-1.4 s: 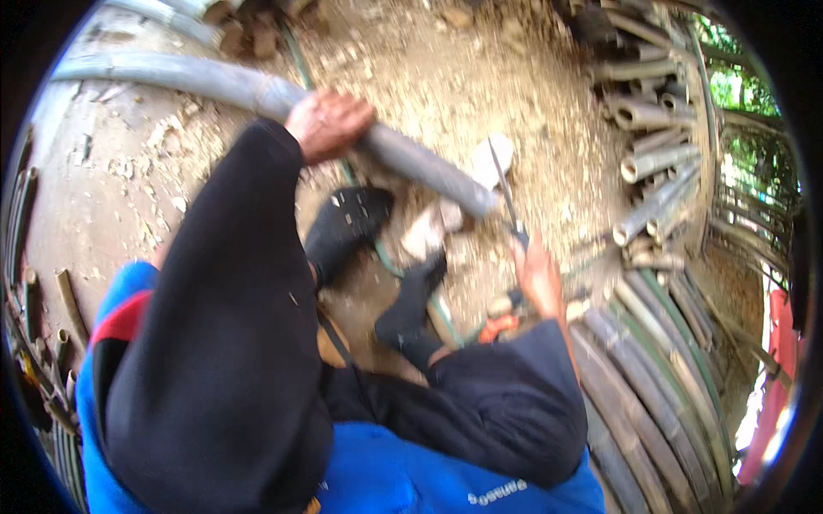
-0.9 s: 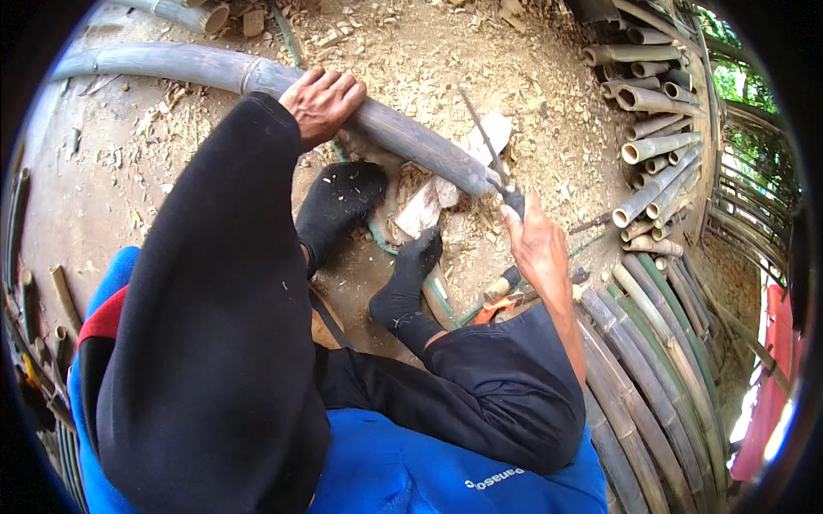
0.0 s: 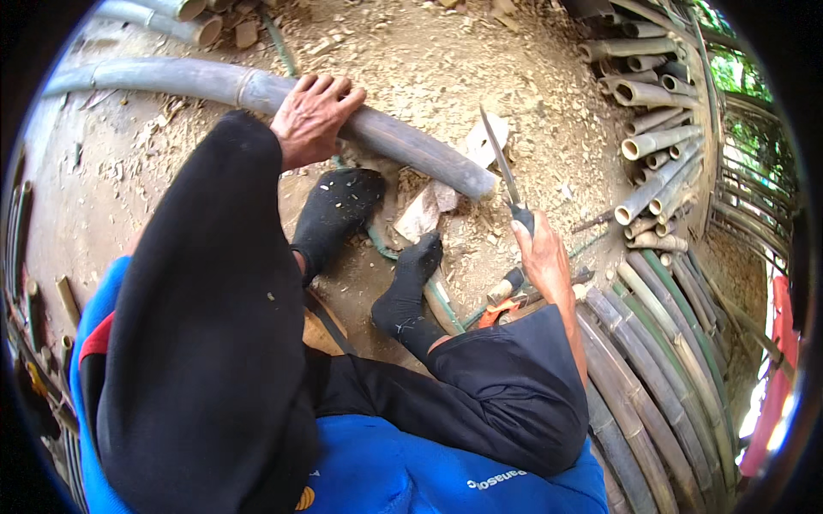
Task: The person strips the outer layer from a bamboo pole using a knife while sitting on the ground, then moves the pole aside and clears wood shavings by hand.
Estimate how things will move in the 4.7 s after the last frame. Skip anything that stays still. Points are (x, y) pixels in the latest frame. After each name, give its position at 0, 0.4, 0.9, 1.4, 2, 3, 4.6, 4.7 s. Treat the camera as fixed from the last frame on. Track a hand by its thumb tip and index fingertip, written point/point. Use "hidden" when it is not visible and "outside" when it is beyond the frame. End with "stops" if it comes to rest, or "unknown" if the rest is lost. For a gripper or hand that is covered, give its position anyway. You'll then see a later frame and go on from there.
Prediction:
long grey bamboo pole: (273, 94) (264, 91) (257, 97) (263, 94) (263, 93) (252, 105) (268, 104) (270, 99)
long knife with black wrapped handle: (507, 177) (532, 130) (553, 134) (558, 169) (492, 172) (483, 138) (551, 157) (542, 163)
left hand: (337, 134)/(362, 100) (322, 117)/(329, 105) (319, 120)/(327, 107) (326, 121)/(332, 107) (327, 105)/(337, 92) (318, 116)/(326, 102) (329, 123)/(340, 109) (330, 120)/(342, 105)
right hand: (518, 225)/(530, 216) (533, 208)/(555, 177) (519, 211)/(538, 188) (512, 220)/(533, 202) (508, 209)/(525, 201) (498, 203)/(516, 191) (526, 225)/(544, 216) (520, 223)/(537, 217)

